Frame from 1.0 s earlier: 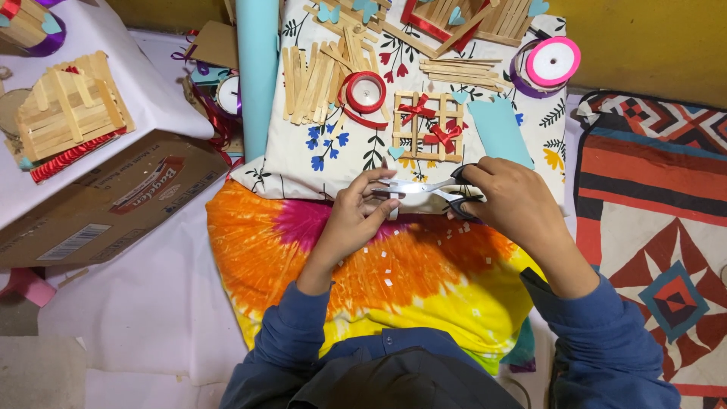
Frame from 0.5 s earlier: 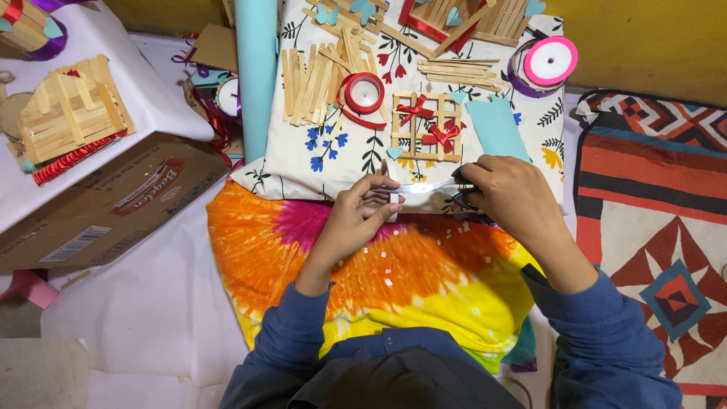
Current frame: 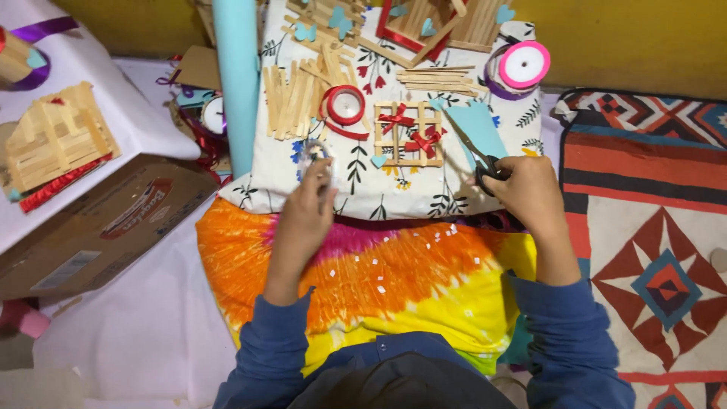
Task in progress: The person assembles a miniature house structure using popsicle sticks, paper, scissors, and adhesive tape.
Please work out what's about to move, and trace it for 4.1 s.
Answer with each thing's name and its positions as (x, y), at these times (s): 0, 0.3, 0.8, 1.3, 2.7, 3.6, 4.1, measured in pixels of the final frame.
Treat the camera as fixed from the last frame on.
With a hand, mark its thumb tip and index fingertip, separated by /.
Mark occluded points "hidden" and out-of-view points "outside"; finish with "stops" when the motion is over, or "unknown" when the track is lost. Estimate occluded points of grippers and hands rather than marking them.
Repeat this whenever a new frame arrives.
black-handled scissors: (479, 157) (505, 159) (508, 167) stops
white adhesive tape roll: (315, 166) (287, 160) stops
small blue paper heart: (437, 103) (437, 103) (437, 103) (437, 103) hidden (405, 139) (408, 137)
small piece of white tape: (388, 195) (398, 189) (414, 178) (411, 168) hidden hidden hidden
left hand: (331, 193)/(328, 163) (311, 178)/(314, 145) (406, 204)/(409, 179) (412, 202)/(411, 166) (415, 141)/(421, 130) (400, 141)/(397, 136) (401, 145)/(400, 138)
right hand: (484, 181)/(497, 175) (507, 178)/(522, 175) (424, 181)/(423, 167) (414, 174)/(416, 170) (415, 142)/(428, 113) (422, 133)/(423, 133) (414, 141)/(415, 140)

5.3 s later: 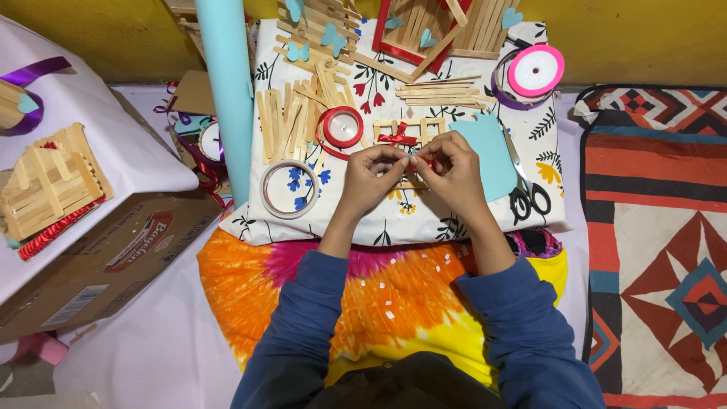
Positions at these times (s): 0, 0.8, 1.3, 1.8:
right hand: (415, 160)/(420, 155) (416, 158)/(418, 161) (413, 162)/(417, 166) (415, 157)/(412, 174)

